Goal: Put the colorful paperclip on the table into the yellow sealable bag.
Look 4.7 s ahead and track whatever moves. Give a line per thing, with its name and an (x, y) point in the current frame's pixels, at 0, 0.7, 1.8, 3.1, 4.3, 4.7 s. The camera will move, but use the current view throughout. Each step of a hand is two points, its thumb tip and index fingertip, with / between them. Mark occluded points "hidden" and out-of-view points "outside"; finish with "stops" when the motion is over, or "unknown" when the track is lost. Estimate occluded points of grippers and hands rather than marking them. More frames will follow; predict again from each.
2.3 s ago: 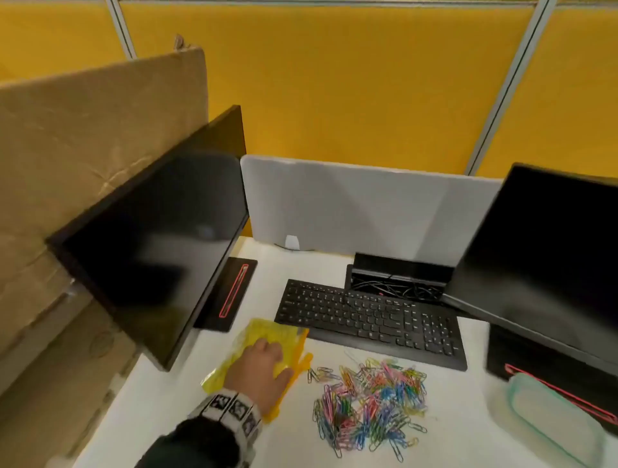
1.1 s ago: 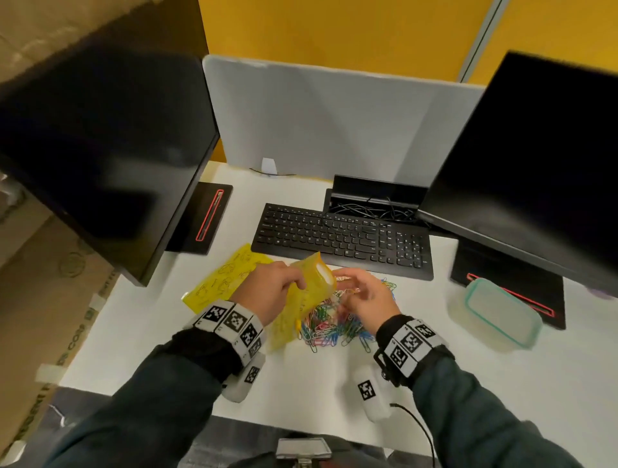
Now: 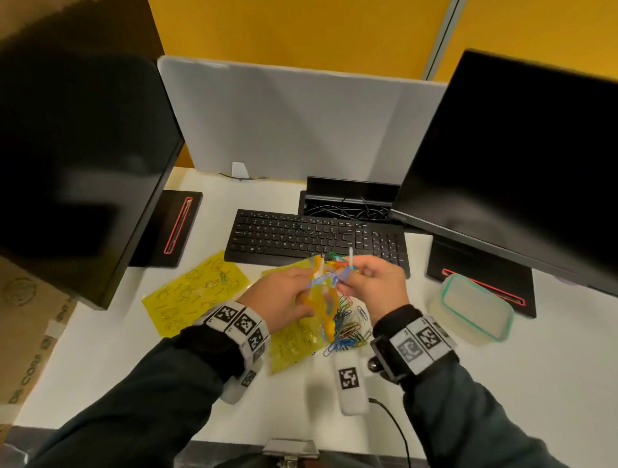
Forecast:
yellow sealable bag: (299, 323) (300, 307) (310, 328) (292, 313) (298, 311) (299, 314)
pile of colorful paperclips: (343, 314) (335, 321) (333, 319) (334, 314) (325, 322) (337, 314)
left hand: (314, 310)/(309, 298) (301, 304)/(285, 297) (319, 314)/(305, 306) (289, 315)/(274, 307) (292, 314)/(276, 306) (298, 312)/(284, 304)
right hand: (336, 275)/(338, 267) (335, 349)/(353, 305) (327, 295)/(314, 286) (354, 308)/(348, 301) (344, 314)/(334, 309) (338, 294)/(340, 286)

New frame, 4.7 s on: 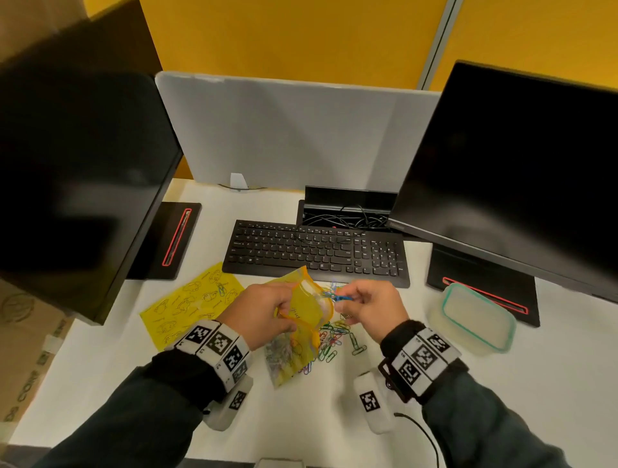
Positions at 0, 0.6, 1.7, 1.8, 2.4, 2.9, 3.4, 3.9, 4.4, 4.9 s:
yellow sealable bag: (295, 328) (286, 330) (296, 333) (297, 335) (292, 333) (281, 331) (286, 331) (287, 328) (278, 328) (282, 334)
pile of colorful paperclips: (333, 328) (326, 333) (328, 340) (331, 340) (330, 342) (311, 343) (327, 334) (325, 337) (317, 339) (325, 341)
left hand: (295, 326)/(279, 318) (279, 329)/(260, 322) (288, 333)/(272, 327) (290, 335)/(274, 327) (288, 331)/(271, 324) (273, 328)/(257, 321) (282, 327)/(265, 319) (282, 323)/(265, 317) (272, 325)/(252, 319) (278, 332)/(261, 324)
right hand: (336, 306)/(336, 299) (360, 307)/(344, 291) (360, 338)/(352, 332) (361, 331)/(354, 327) (343, 329)/(339, 305) (331, 327)/(321, 317) (349, 305)/(342, 306) (343, 296)/(328, 279) (338, 338)/(331, 310) (354, 325)/(346, 324)

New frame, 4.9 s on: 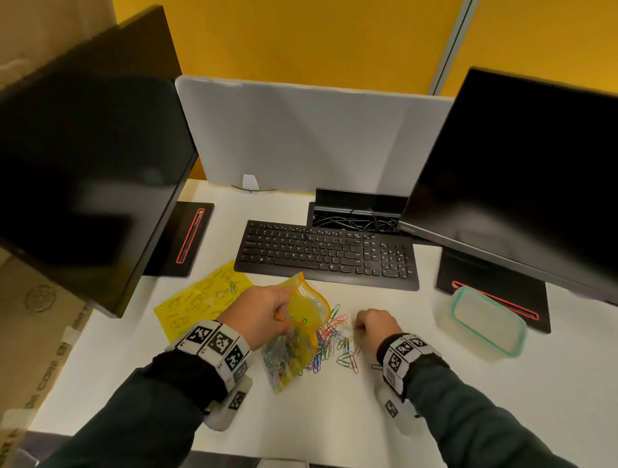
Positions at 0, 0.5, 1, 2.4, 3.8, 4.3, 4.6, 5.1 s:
yellow sealable bag: (295, 331) (305, 329) (295, 324) (277, 325) (261, 330) (272, 331) (280, 335) (280, 337)
pile of colorful paperclips: (334, 341) (343, 347) (326, 338) (311, 343) (303, 340) (313, 341) (317, 343) (316, 347)
left hand: (290, 329)/(275, 320) (302, 326)/(287, 318) (290, 321)/(273, 313) (274, 324)/(256, 315) (251, 327)/(234, 321) (265, 330)/(249, 321) (272, 336)/(258, 326) (281, 330)/(267, 321)
right hand: (364, 326)/(355, 325) (351, 302)/(344, 295) (345, 347)/(338, 312) (309, 381)/(323, 314) (324, 335)/(294, 306) (342, 362)/(336, 329) (349, 330)/(339, 326) (289, 295)/(282, 286)

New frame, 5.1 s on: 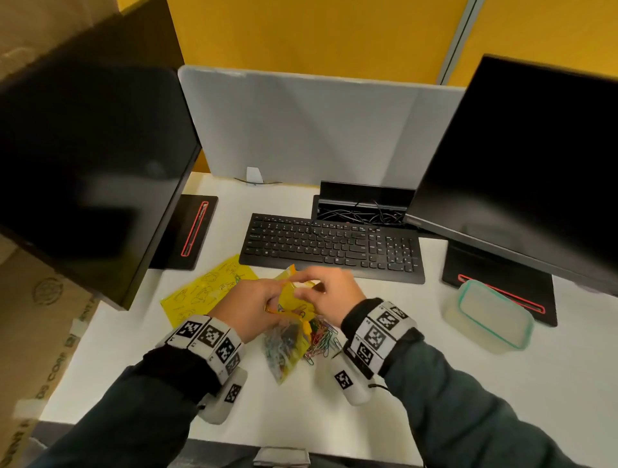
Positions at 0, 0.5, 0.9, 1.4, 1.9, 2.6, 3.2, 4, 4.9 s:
yellow sealable bag: (288, 330) (268, 319) (278, 322) (261, 312) (243, 319) (273, 310) (242, 304) (207, 312) (268, 311)
pile of colorful paperclips: (323, 340) (306, 329) (327, 325) (306, 320) (303, 319) (302, 311) (282, 331) (318, 314) (327, 331)
left hand: (288, 323)/(274, 314) (263, 320)/(241, 311) (270, 323)/(254, 314) (255, 311)/(234, 304) (234, 319)/(212, 313) (267, 311)/(245, 303) (233, 303)/(210, 299) (197, 311)/(169, 313) (260, 309)/(242, 304)
right hand: (296, 288)/(289, 279) (329, 328)/(320, 320) (345, 297)/(338, 293) (318, 336)/(301, 324) (325, 330)/(318, 323) (302, 234)/(293, 227) (293, 306)/(283, 306) (258, 350)/(265, 317) (339, 361)/(369, 333)

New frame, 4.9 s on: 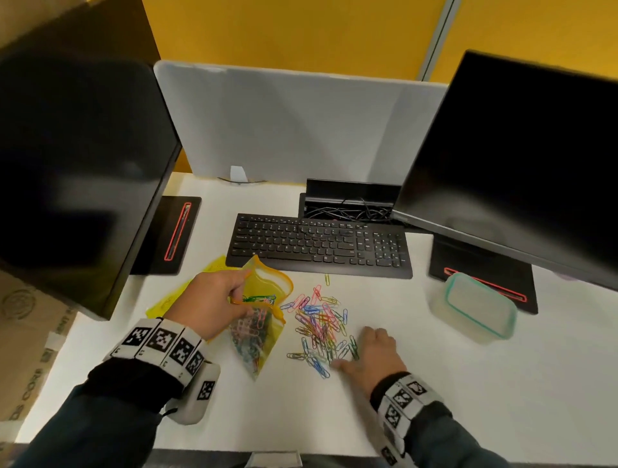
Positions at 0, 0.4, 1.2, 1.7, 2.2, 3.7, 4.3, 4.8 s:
yellow sealable bag: (259, 314) (269, 322) (292, 330) (271, 339) (269, 318) (263, 312) (267, 321) (270, 322)
pile of colorful paperclips: (319, 330) (312, 316) (332, 331) (313, 319) (313, 320) (313, 324) (309, 319) (308, 325)
left hand: (250, 313)/(231, 309) (260, 322)/(244, 315) (292, 323)/(276, 314) (264, 327)/(250, 328) (259, 336)/(238, 335) (241, 312)/(246, 313) (249, 315)/(253, 321) (249, 316)/(258, 321)
right hand: (332, 360)/(361, 330) (329, 334)/(322, 324) (303, 282)/(297, 275) (340, 321)/(315, 284) (336, 347)/(332, 299) (325, 360)/(348, 320) (332, 323)/(326, 323) (311, 271)/(303, 263)

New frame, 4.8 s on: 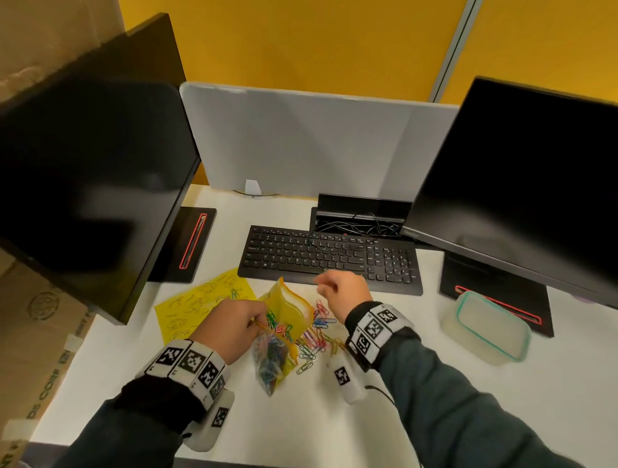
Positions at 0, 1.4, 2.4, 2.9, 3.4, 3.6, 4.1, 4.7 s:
yellow sealable bag: (279, 333) (283, 335) (281, 331) (280, 329) (278, 334) (274, 331) (255, 324) (260, 336)
pile of colorful paperclips: (317, 338) (330, 345) (307, 345) (318, 348) (314, 347) (314, 347) (314, 347) (310, 355)
left hand: (259, 327)/(267, 332) (267, 327)/(269, 333) (271, 331)/(260, 332) (270, 330)/(258, 331) (272, 329)/(262, 329) (266, 329)/(255, 330) (239, 325)/(231, 326) (245, 337)/(235, 340)
right hand: (321, 285)/(313, 276) (368, 330)/(357, 328) (321, 351)/(320, 332) (348, 337)/(338, 338) (298, 293)/(293, 291) (365, 336)/(366, 321) (349, 321)/(344, 305) (332, 353)/(317, 335)

